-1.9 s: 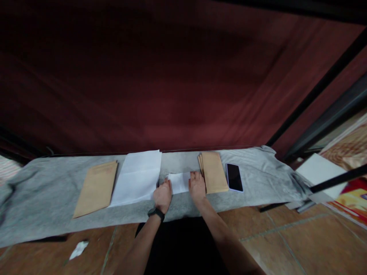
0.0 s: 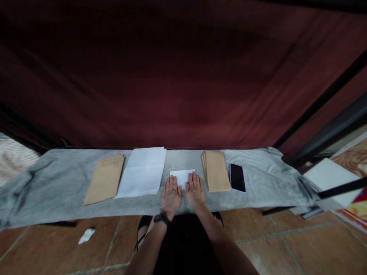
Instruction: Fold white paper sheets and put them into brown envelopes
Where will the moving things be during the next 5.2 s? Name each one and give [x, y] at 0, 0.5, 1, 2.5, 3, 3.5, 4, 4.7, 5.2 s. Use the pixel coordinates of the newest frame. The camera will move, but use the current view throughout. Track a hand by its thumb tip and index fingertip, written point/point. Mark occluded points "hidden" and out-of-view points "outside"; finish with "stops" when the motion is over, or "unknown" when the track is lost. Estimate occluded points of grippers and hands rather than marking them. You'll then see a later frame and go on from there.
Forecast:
folded white paper sheet: [182, 180] [183, 179] [183, 179] [180, 184] [182, 185] stops
left hand: [178, 189]/[174, 179] [176, 187]/[172, 176] [174, 186]/[175, 177] [180, 195]/[180, 197] [186, 198]/[188, 195] [188, 181]/[187, 173] [188, 210]/[191, 197] [187, 210]/[189, 197] [185, 204]/[187, 193]
right hand: [188, 184]/[191, 175] [192, 190]/[197, 180] [193, 191]/[196, 180] [190, 184]/[189, 173] [183, 197]/[181, 185] [184, 200]/[182, 193] [187, 192]/[181, 188] [185, 194]/[182, 185] [188, 209]/[186, 196]

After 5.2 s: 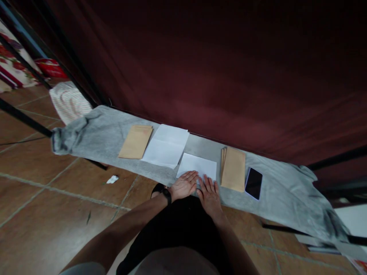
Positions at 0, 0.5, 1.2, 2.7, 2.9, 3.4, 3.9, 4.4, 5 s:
folded white paper sheet: [197, 170] [197, 170] [198, 170] [198, 170] [199, 167] [198, 156] [199, 177] [200, 169] [200, 170]
left hand: [196, 186]/[200, 178] [200, 181]/[203, 171] [201, 173]/[202, 163] [193, 185]/[200, 179] [190, 182]/[195, 172] [184, 162]/[185, 162] [176, 184]/[190, 180] [181, 180]/[193, 173] [187, 181]/[187, 181]
right hand: [198, 191]/[199, 180] [197, 193]/[199, 183] [197, 192]/[199, 180] [200, 161]/[198, 158] [203, 158]/[201, 157] [215, 156]/[215, 158] [214, 189]/[205, 180] [212, 188]/[207, 180] [210, 187]/[207, 184]

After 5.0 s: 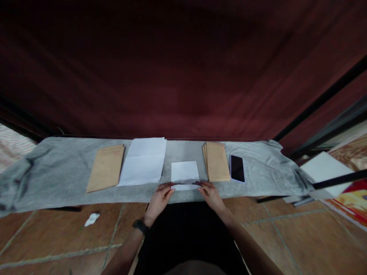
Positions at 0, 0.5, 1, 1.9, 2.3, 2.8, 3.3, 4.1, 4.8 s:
left hand: [174, 191]/[175, 191] [174, 179]/[174, 179] [173, 174]/[171, 174] [173, 169]/[171, 170] [173, 175]/[172, 172] [187, 185]/[187, 174] [189, 190]/[187, 176] [185, 174]/[184, 165] [176, 174]/[173, 165]
right hand: [199, 188]/[196, 187] [198, 177]/[199, 177] [197, 170]/[200, 168] [188, 177]/[190, 169] [190, 177]/[190, 168] [191, 177]/[191, 168] [184, 176]/[185, 167] [190, 176]/[191, 167] [190, 176]/[192, 166]

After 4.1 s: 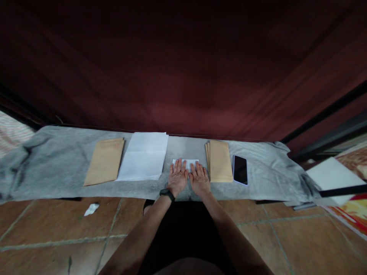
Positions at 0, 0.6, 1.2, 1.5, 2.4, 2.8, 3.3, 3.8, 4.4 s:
folded white paper sheet: [186, 169] [185, 168] [194, 158] [186, 169] stops
left hand: [186, 172]/[185, 162] [177, 171]/[173, 162] [179, 167]/[174, 162] [177, 174]/[170, 162] [190, 183]/[189, 171] [187, 190]/[189, 178] unknown
right hand: [191, 175]/[192, 165] [190, 174]/[193, 164] [198, 165]/[193, 161] [198, 172]/[200, 166] [193, 184]/[194, 172] [191, 184]/[189, 174] [189, 169]/[192, 160] [191, 186]/[194, 173] [190, 186]/[193, 175]

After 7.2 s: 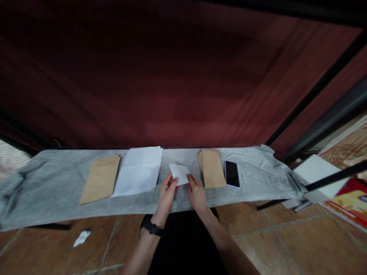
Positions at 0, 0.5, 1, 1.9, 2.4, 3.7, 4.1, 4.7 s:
folded white paper sheet: [180, 174] [184, 179] [180, 181] [179, 182] [180, 181] [179, 182] [179, 182] [184, 168]
left hand: [175, 179]/[175, 173] [177, 190]/[164, 181] [168, 185]/[160, 171] [183, 198]/[184, 187] [179, 186]/[175, 176] [172, 194]/[170, 184] unknown
right hand: [188, 184]/[187, 175] [191, 184]/[189, 183] unknown

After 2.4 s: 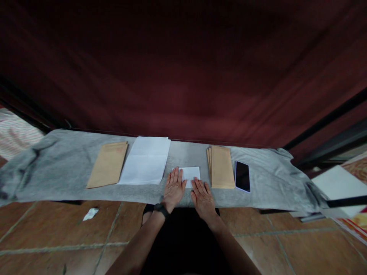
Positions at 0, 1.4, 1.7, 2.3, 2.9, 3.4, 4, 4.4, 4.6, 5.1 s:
folded white paper sheet: [187, 177] [185, 177] [185, 177] [194, 165] [188, 177] [186, 178] stops
left hand: [185, 182]/[181, 171] [178, 189]/[176, 178] unknown
right hand: [193, 193]/[192, 182] [194, 185]/[194, 175] [195, 185]/[194, 175] [198, 172]/[193, 169] [201, 182]/[202, 174] [200, 185]/[198, 178] [200, 188]/[197, 181] [199, 191]/[197, 182] [200, 190]/[197, 182] [191, 184]/[190, 175]

